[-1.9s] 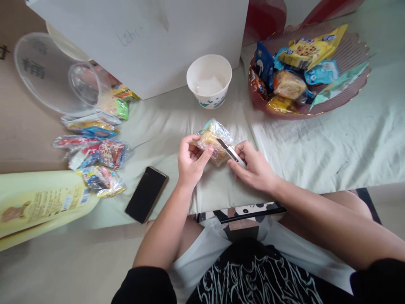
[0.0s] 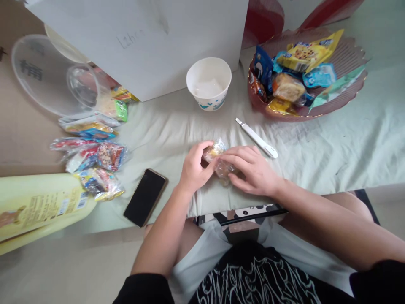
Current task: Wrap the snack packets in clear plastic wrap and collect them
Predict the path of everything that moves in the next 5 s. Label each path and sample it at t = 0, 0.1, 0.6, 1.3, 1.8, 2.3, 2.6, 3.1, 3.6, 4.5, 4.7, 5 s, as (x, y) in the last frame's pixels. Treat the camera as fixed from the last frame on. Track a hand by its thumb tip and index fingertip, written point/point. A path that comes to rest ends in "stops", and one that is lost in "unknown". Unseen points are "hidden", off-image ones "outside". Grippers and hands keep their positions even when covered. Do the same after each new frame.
clear plastic wrap: (219, 160) (220, 161) (218, 150) (221, 152) (221, 151) (217, 155) (217, 154) (214, 152) (212, 154) (212, 154) (210, 155) (209, 158)
yellow snack packet: (219, 161) (220, 163) (218, 150) (222, 152) (223, 152) (223, 157) (220, 155) (218, 153) (213, 156) (215, 155) (215, 157) (214, 160)
blue snack packet: hidden hidden hidden hidden (219, 142) (220, 145) (218, 144) (214, 143) (209, 145) (210, 145) (208, 148) (200, 152)
left hand: (219, 158)/(214, 146) (217, 156)/(215, 149) (184, 144)/(185, 138) (190, 149)/(197, 142) (195, 146)/(199, 146) (175, 145)/(187, 142) (169, 141)/(184, 145) (163, 144)/(178, 146) (152, 144)/(167, 145) (163, 143)/(177, 146) (160, 153)/(176, 153) (156, 155)/(174, 158)
right hand: (231, 173)/(219, 162) (234, 167)/(225, 167) (257, 151)/(246, 150) (255, 143)/(244, 141) (243, 150)/(241, 152) (248, 146)/(243, 144) (241, 152)/(243, 146) (248, 144)/(247, 143) (252, 141)/(255, 140) (246, 149)/(239, 144) (247, 149)/(241, 150) (247, 150)/(241, 150)

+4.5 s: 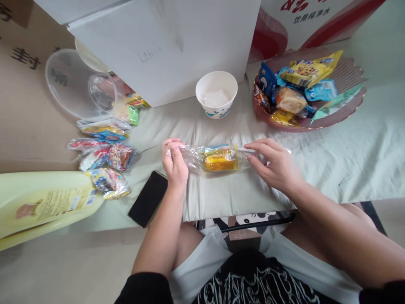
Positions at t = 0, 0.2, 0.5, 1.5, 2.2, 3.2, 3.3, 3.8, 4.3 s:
clear plastic wrap: (216, 159) (215, 160) (214, 163) (222, 164) (228, 163) (227, 166) (227, 166) (233, 177) (242, 183)
yellow snack packet: (220, 160) (219, 162) (219, 164) (222, 164) (230, 161) (228, 166) (228, 166) (237, 174) (246, 177)
blue snack packet: (215, 150) (214, 153) (206, 157) (213, 162) (220, 161) (218, 158) (219, 159) (230, 163) (232, 173)
left hand: (172, 147)/(184, 150) (169, 156)/(183, 157) (166, 157)/(181, 161) (221, 198)/(222, 191) (220, 181)/(221, 185) (215, 173)/(221, 178) (213, 171)/(220, 177) (212, 177)/(234, 176) (240, 176)/(230, 174)
right hand: (249, 155)/(243, 151) (250, 155)/(244, 156) (250, 156)/(245, 157) (225, 181)/(220, 182) (230, 180)/(224, 182) (234, 174)/(236, 178) (233, 183)/(238, 184) (246, 186)/(247, 191) (250, 181)/(267, 198)

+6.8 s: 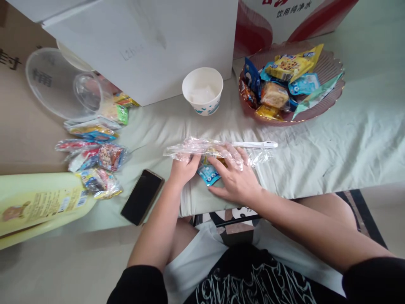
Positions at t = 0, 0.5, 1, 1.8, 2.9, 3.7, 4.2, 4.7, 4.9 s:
clear plastic wrap: (218, 152) (212, 148) (212, 146) (200, 149) (203, 152) (198, 153) (208, 152) (200, 154) (199, 150)
yellow snack packet: (218, 160) (210, 162) (215, 160) (321, 59) (304, 98) stops
blue snack packet: (209, 172) (203, 169) (212, 166) (351, 68) (236, 119) (316, 104) (298, 111) hidden hidden
left hand: (202, 149)/(202, 151) (191, 141)/(188, 152) (196, 143)/(191, 155) (174, 134)/(177, 146) (182, 138)/(182, 149) (182, 138)/(183, 149) (182, 137)/(182, 150) (181, 140)/(180, 148) (180, 143)/(181, 145)
right hand: (209, 186)/(207, 158) (217, 179)/(203, 161) (222, 168)/(212, 149) (319, 92)/(333, 43) (235, 136)/(227, 133) (329, 100)/(319, 93) (296, 115)/(291, 110) (230, 186)/(216, 173) (227, 181)/(223, 172)

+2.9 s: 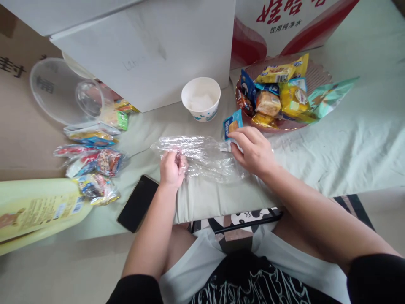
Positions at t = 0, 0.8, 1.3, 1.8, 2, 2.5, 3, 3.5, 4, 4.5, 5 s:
blue snack packet: (233, 126) (307, 114) (292, 119) hidden hidden hidden hidden hidden hidden hidden hidden
left hand: (180, 144)/(180, 155) (181, 144)/(181, 155) (181, 144)/(180, 156) (180, 146)/(179, 154) (179, 149)/(180, 151) (181, 151)/(171, 140) (181, 160)/(183, 160) (181, 161)/(182, 162) (179, 163)/(180, 163) (165, 153)/(164, 150) (168, 153)/(168, 153)
right hand: (232, 142)/(224, 140) (320, 110)/(310, 104) (290, 123)/(286, 118) (228, 192)/(214, 179) (225, 187)/(221, 178) (226, 184)/(224, 171) (236, 160)/(233, 159) (229, 164)/(228, 162) (231, 162)/(230, 157) (231, 175)/(220, 167) (231, 164)/(228, 166)

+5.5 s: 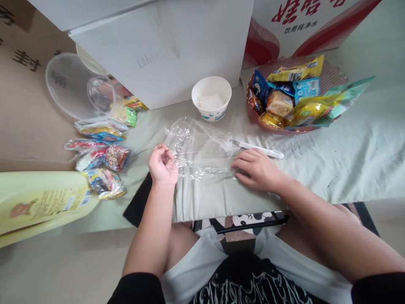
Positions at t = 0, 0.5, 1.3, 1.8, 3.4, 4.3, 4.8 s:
clear plastic wrap: (202, 152) (202, 157) (198, 158) (206, 158) (220, 147) (218, 149) (216, 151)
left hand: (165, 149)/(164, 150) (155, 151)/(153, 153) (153, 148)/(152, 153) (166, 150)/(165, 152) (193, 153)/(192, 151) (198, 159)/(195, 154) (196, 158)/(197, 161)
right hand: (235, 172)/(230, 170) (239, 171)/(239, 162) (231, 169)/(230, 169) (244, 163)/(233, 163) (262, 141)/(259, 155) (258, 144)/(255, 152) (251, 147)/(250, 152)

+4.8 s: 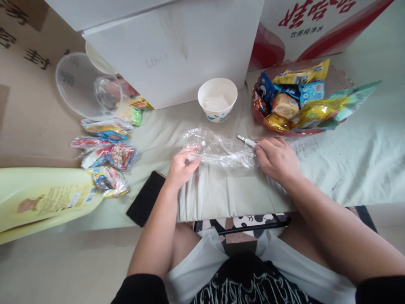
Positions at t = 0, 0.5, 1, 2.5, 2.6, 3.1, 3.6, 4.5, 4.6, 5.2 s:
clear plastic wrap: (220, 151) (223, 158) (218, 163) (232, 166) (233, 162) (225, 165) (226, 167) (224, 174) (223, 172) (229, 170)
left hand: (201, 158)/(201, 160) (203, 159)/(202, 162) (184, 158)/(183, 172) (207, 158)/(203, 136) (222, 165)/(210, 141) (222, 169)/(222, 156) (218, 169)/(223, 168) (218, 165)/(216, 167) (217, 165)/(216, 163) (224, 167)/(222, 163)
right hand: (256, 148)/(254, 153) (252, 151)/(247, 154) (248, 156)/(244, 160) (231, 171)/(240, 182) (231, 168)/(239, 179) (235, 173)/(229, 158) (236, 170)/(228, 162) (231, 176)/(235, 170) (230, 174)/(235, 176) (236, 165)/(238, 172)

